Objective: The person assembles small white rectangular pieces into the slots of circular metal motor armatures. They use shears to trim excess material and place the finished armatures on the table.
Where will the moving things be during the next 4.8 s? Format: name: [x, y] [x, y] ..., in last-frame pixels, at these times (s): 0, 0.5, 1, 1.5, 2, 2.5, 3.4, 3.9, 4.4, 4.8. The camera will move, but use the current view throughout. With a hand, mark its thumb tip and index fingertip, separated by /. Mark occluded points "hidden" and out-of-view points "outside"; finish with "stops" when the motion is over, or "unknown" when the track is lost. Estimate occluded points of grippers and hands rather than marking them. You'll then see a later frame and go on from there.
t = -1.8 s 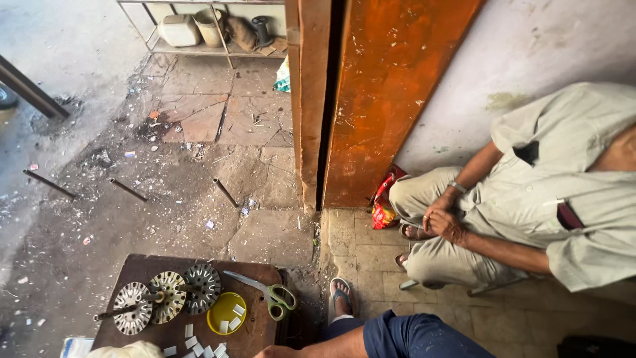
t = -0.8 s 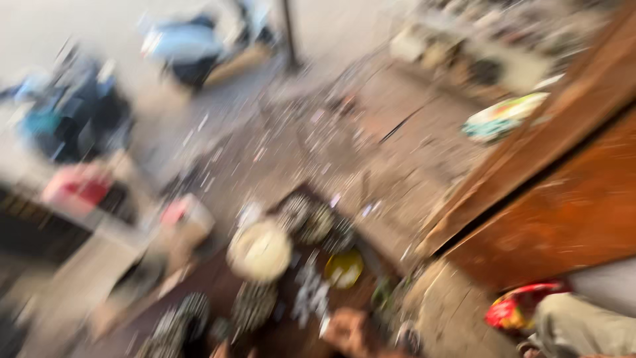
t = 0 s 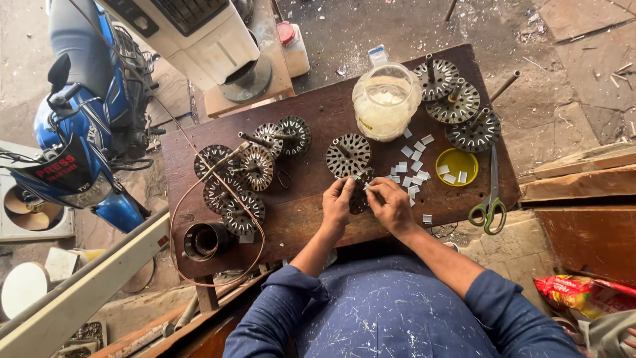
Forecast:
dark slotted motor armature: [359, 193] [346, 194] stops
small white insulation piece: [367, 186] [350, 182] [348, 186] [352, 185] [350, 187] hidden hidden hidden hidden hidden
small white insulation piece: [411, 202] [411, 202] [411, 202] [411, 202] [411, 202] [396, 204] [361, 192] [355, 188] stops
left hand: [350, 180]/[357, 179] [338, 185]/[349, 181] [343, 190]/[349, 185] [346, 190]/[353, 184] [343, 192]/[349, 185] [348, 194]/[343, 188] [343, 191]/[342, 179] [346, 194]/[354, 189] [343, 193]/[347, 178] [341, 196]/[346, 182]
right hand: [369, 192]/[371, 188] [353, 187]/[357, 186] [351, 190]/[355, 190] [355, 189]/[360, 190] [354, 195]/[355, 187] [399, 206]/[404, 197] [364, 202]/[366, 191] [356, 198]/[357, 193] [357, 189]/[359, 189] [354, 195]/[357, 187]

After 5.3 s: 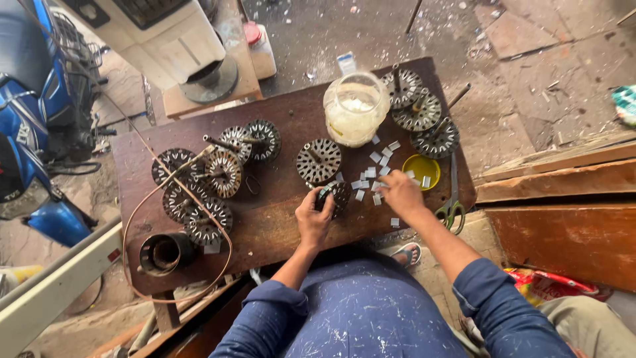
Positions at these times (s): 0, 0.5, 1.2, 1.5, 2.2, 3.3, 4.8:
dark slotted motor armature: [331, 198] [341, 183] [345, 183] [342, 187] [333, 196] stops
small white insulation piece: [378, 186] hidden hidden hidden [334, 188] hidden hidden
small white insulation piece: hidden hidden hidden hidden hidden [387, 182] [333, 190]
left hand: [331, 193]/[326, 187] [373, 185]/[373, 179] [385, 178]/[384, 166] [340, 188]/[337, 172] [330, 192]/[332, 180] [331, 199]/[325, 190] [325, 195]/[329, 183]
right hand: [373, 189]/[375, 178] [578, 274]/[563, 265] outside [365, 203]/[364, 198] [342, 198]/[343, 195] [388, 180]/[384, 172] [336, 195]/[339, 194]

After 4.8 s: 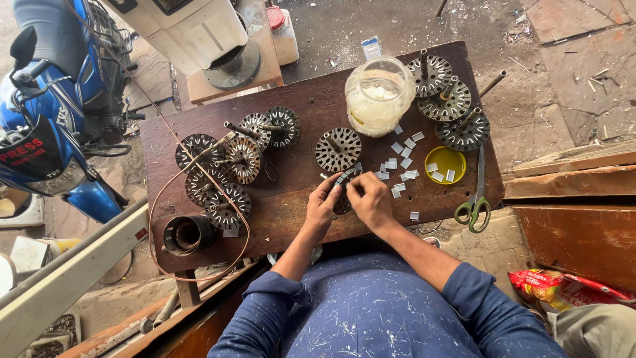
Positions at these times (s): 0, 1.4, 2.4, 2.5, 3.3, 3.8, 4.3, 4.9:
small white insulation piece: hidden [403, 163] [406, 164] [405, 164] [353, 187] [353, 185] [352, 185] hidden
left hand: [338, 187]/[344, 175] [341, 191]/[335, 184] [347, 195]/[342, 186] [347, 194]/[341, 186] [343, 186]/[352, 183] [347, 187]/[352, 176] [343, 186]/[351, 179] [339, 187]/[339, 181]
right hand: [349, 187]/[353, 186] [403, 172]/[402, 164] [411, 172]/[409, 155] [410, 172]/[409, 158] [358, 196]/[359, 193] [357, 189]/[360, 190] [356, 191]/[359, 185] [358, 195]/[361, 189]

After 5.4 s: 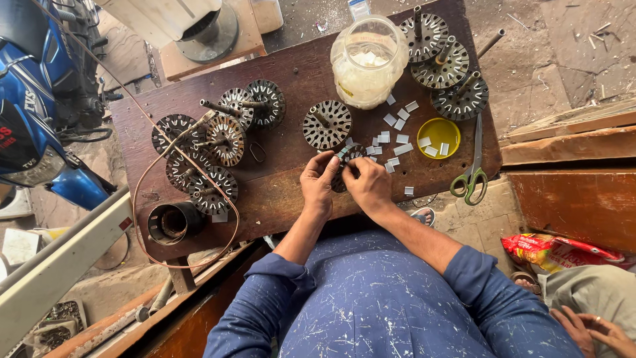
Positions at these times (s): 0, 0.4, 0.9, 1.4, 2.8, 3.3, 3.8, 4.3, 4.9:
small white insulation piece: hidden hidden hidden hidden [395, 160] [395, 160] [394, 160] [385, 152] [348, 159]
left hand: [334, 160]/[332, 153] [334, 161]/[334, 152] [331, 154]/[340, 152] [314, 151]/[319, 150] [332, 165]/[342, 158] [333, 167]/[340, 158] [343, 166]/[336, 158] [341, 166]/[335, 158] [338, 167]/[335, 150]
right hand: [345, 167]/[350, 166] [353, 166]/[356, 162] [352, 159]/[361, 154] [358, 163]/[365, 154] [349, 168]/[351, 166] [349, 169]/[351, 161] [393, 164]/[392, 153] [384, 158]/[385, 150] [351, 170]/[353, 167]

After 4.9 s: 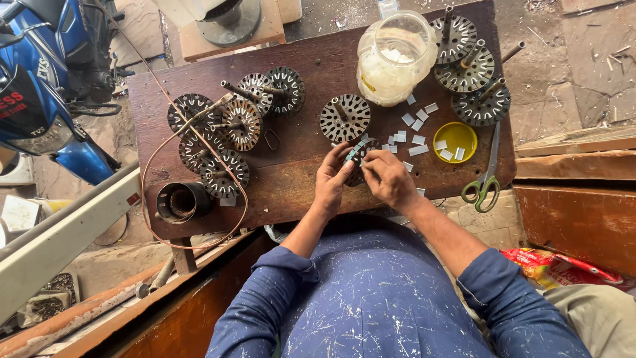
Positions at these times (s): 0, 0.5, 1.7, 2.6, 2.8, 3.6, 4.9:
small white insulation piece: hidden hidden [406, 153] [379, 149] [392, 144] [444, 123] [444, 123]
small white insulation piece: hidden hidden hidden hidden [421, 139] [367, 161] [351, 160]
left hand: [350, 163]/[349, 146] [351, 163]/[354, 150] [352, 166]/[347, 156] [341, 164]/[347, 152] [335, 171]/[340, 159] [362, 156]/[362, 161] [343, 164]/[350, 152]
right hand: [364, 168]/[367, 164] [361, 166]/[363, 162] [403, 156]/[408, 151] [381, 152]/[385, 148] [412, 137]/[418, 123] [372, 173]/[374, 160] [354, 165]/[359, 158]

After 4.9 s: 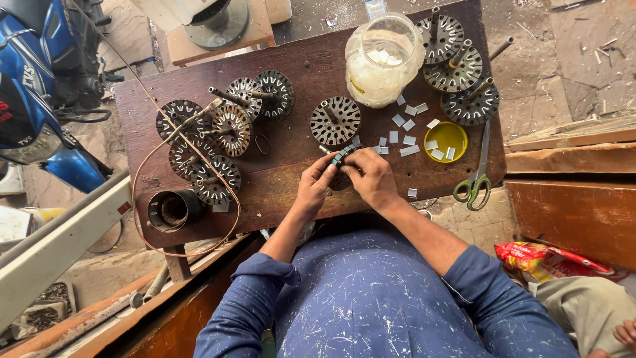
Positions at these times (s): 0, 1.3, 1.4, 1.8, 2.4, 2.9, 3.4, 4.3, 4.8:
dark slotted motor armature: [342, 167] [344, 165] [343, 164] [344, 164] [344, 162] [340, 167] [343, 165] [337, 172] [355, 172]
small white insulation piece: hidden [376, 162] [372, 163] [351, 164] [348, 156] hidden hidden hidden hidden
small white insulation piece: hidden hidden [373, 151] [373, 151] [373, 151] [373, 151] [373, 151] [367, 161] [456, 154]
left hand: [334, 167]/[341, 154] [342, 162]/[339, 152] [339, 162]/[338, 150] [338, 164]/[348, 158] [339, 160]/[344, 146] [338, 169]/[335, 157] [338, 169]/[331, 157] [330, 171]/[328, 162] [352, 167]/[348, 158]
right hand: [344, 167]/[349, 160] [379, 162]/[374, 156] [375, 164]/[373, 158] [354, 173]/[356, 165] [350, 159]/[353, 159] [356, 161]/[360, 153] [383, 153]/[388, 144] [363, 162]/[368, 149] [450, 153]/[452, 143]

